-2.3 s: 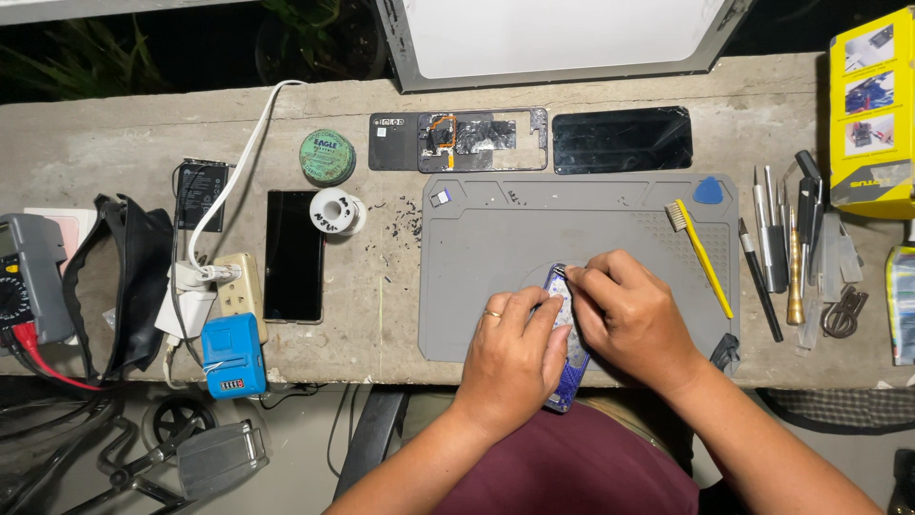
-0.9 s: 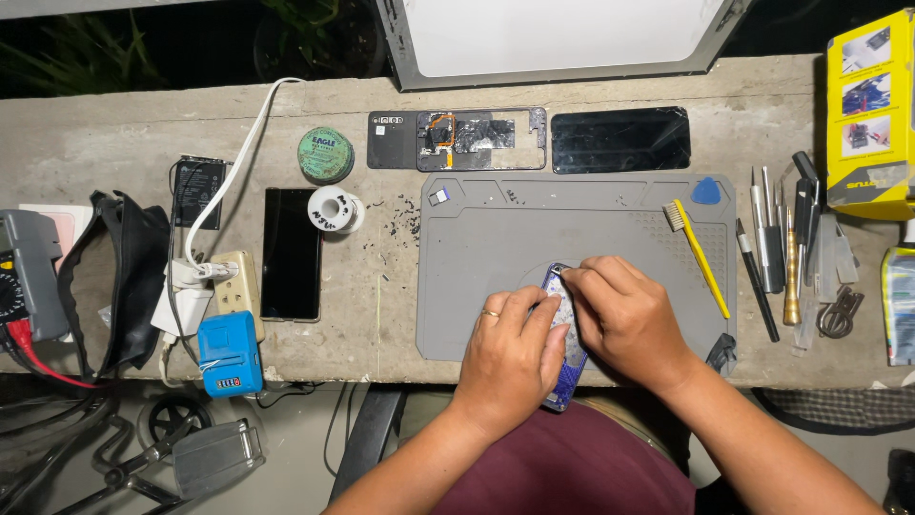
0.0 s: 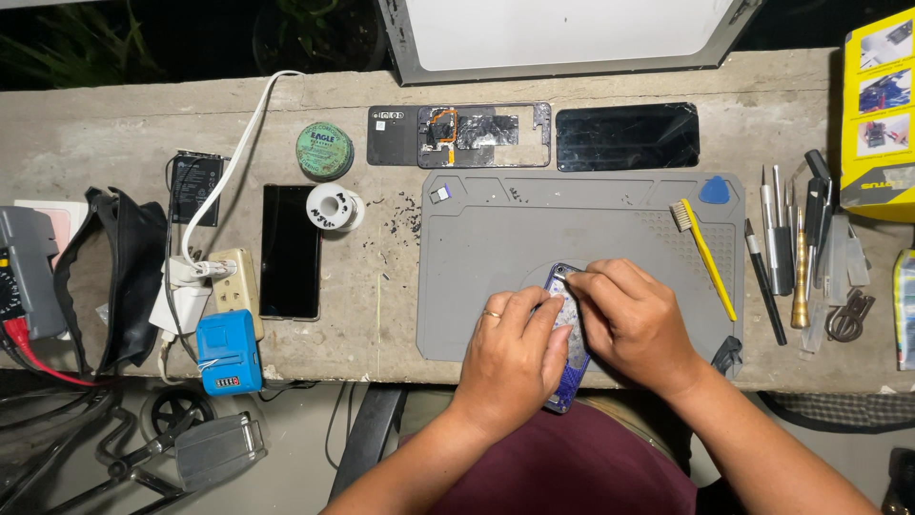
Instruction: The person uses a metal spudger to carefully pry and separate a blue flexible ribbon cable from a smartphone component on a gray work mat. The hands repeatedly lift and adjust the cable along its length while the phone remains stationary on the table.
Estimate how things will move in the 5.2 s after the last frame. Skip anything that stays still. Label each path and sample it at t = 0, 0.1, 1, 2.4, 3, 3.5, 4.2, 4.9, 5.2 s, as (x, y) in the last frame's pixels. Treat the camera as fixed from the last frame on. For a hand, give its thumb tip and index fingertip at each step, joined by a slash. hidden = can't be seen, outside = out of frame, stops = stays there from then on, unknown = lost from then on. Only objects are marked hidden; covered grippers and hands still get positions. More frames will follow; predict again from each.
left hand: (565, 326)/(561, 297) (564, 326)/(560, 297) (546, 313)/(546, 290) (601, 379)/(571, 319) (599, 393)/(571, 314) stops

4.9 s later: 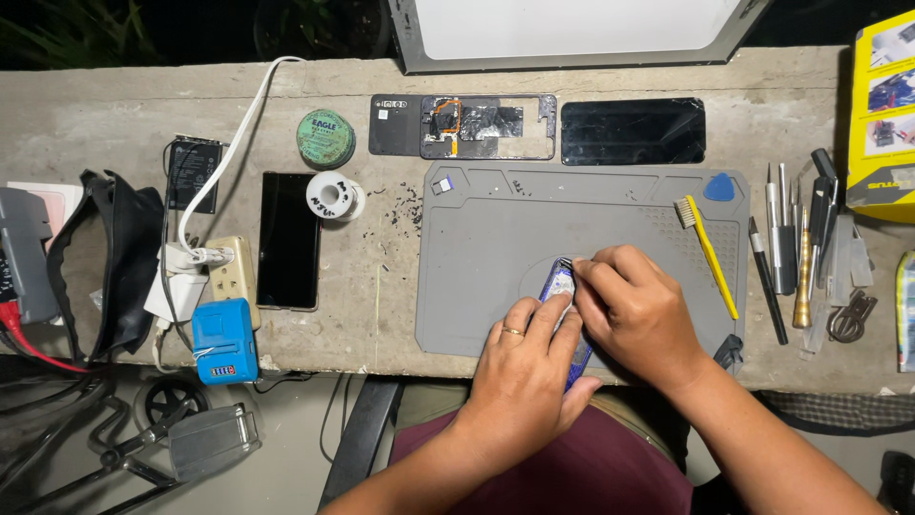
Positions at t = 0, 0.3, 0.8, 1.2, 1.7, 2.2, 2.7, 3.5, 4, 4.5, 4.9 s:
blue phone frame: (566, 323) (566, 324) (565, 334) (572, 329) (519, 335) (502, 350) (496, 352) (498, 352) (551, 352) stops
metal tweezers: (568, 265) (568, 265) (639, 261) (648, 264) (648, 264) (648, 264) (648, 264) (635, 255) (628, 251) (624, 250) (579, 286)
yellow brush: (709, 255) (709, 255) (709, 255) (709, 229) (517, 290) (488, 315) (485, 298) (565, 233) (663, 249) stops
left hand: (596, 384)/(575, 312) (596, 386)/(575, 312) (598, 386)/(580, 324) (588, 389)/(565, 310) (519, 372)/(489, 333) (461, 355)/(467, 342) (453, 354)/(459, 342) (451, 353)/(460, 340) (504, 343)/(513, 317) (511, 335)/(526, 313) (513, 332)/(530, 310)
right hand: (580, 271)/(581, 271) (584, 272)/(581, 268) (664, 266)/(664, 264) (714, 252)/(709, 230) (560, 283)/(527, 268) (538, 299)/(504, 295) (551, 290)/(507, 276) (589, 244)/(580, 226) (628, 268)/(629, 255) (637, 260)/(635, 253) (595, 298)/(592, 282)

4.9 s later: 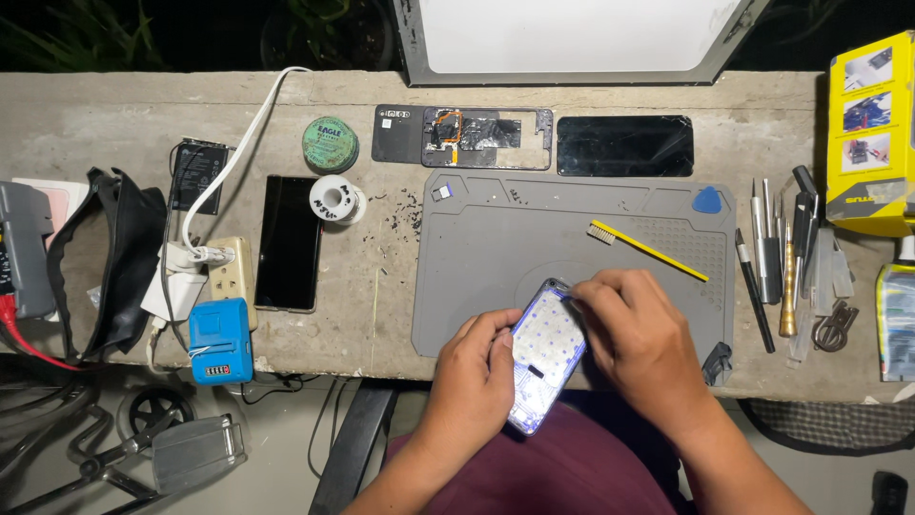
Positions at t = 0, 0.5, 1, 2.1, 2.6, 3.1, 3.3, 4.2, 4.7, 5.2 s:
blue phone frame: (543, 355) (541, 354) (535, 352) (509, 329) (509, 328) (510, 329) (509, 330) (502, 320) stops
metal tweezers: (566, 290) (555, 290) (555, 287) (547, 281) stops
left hand: (503, 337)/(519, 315) (505, 339)/(520, 315) (494, 329)/(515, 308) (475, 304)/(504, 297) (474, 304)/(505, 296) (474, 304)/(503, 295) (475, 304)/(503, 295) (491, 312)/(499, 293) (520, 310)/(528, 290) (521, 310)/(530, 290)
right hand: (582, 304)/(579, 288) (565, 307)/(560, 295) (582, 298)/(565, 289) (573, 281)/(562, 287) (571, 282)/(560, 287) (568, 279)/(557, 286) stops

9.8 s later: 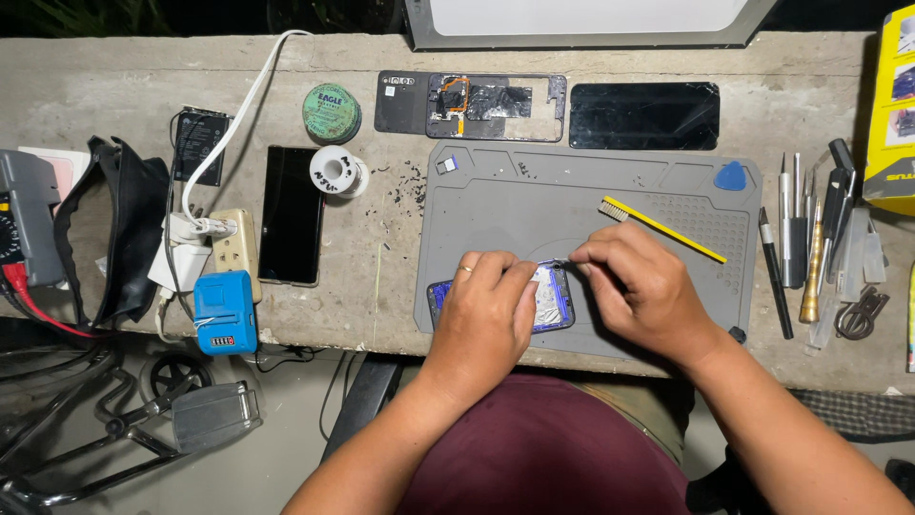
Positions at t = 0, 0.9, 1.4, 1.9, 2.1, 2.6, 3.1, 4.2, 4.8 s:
metal tweezers: (562, 262) (520, 261) (563, 265) stops
left hand: (529, 281)/(533, 267) (416, 216)/(409, 248) (499, 262)/(501, 257) (527, 265)/(529, 261) stops
right hand: (579, 259)/(574, 259) (544, 274)/(533, 259) (585, 277)/(574, 257) (580, 266)/(574, 273) (581, 264)/(575, 272) (578, 265)/(570, 273) (579, 260)/(570, 268) stops

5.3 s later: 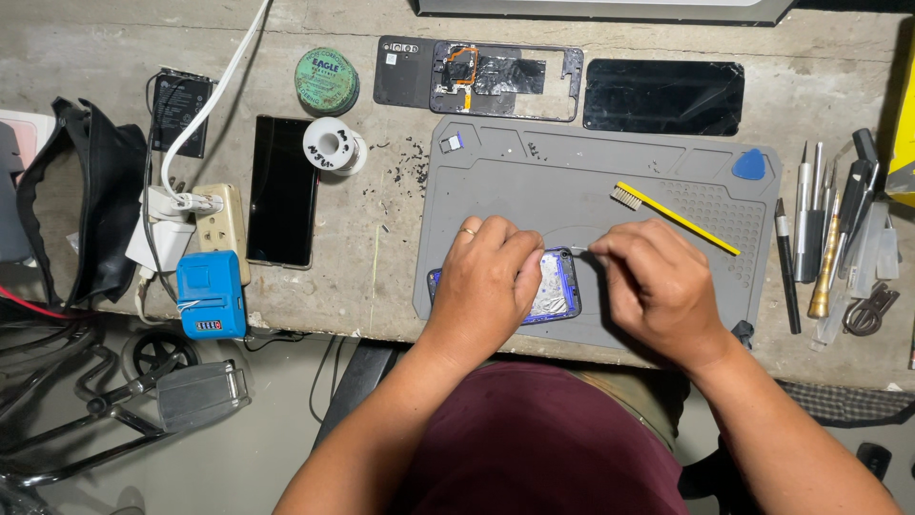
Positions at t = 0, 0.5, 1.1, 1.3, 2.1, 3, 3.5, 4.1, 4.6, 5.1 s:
metal tweezers: (579, 250) (576, 249) (554, 249) (551, 249) (572, 252) stops
left hand: (534, 253)/(538, 250) (540, 251)/(550, 239) (478, 220)/(473, 240) (411, 183)/(399, 209) (539, 256)/(541, 252) stops
right hand: (602, 244)/(596, 251) (599, 248)/(588, 251) (571, 263)/(569, 249) (573, 259)/(568, 249) (601, 259)/(595, 267) (594, 252)/(588, 262) (599, 251)/(591, 261) (591, 248)/(589, 264) (596, 246)/(588, 252) (598, 245)/(591, 251)

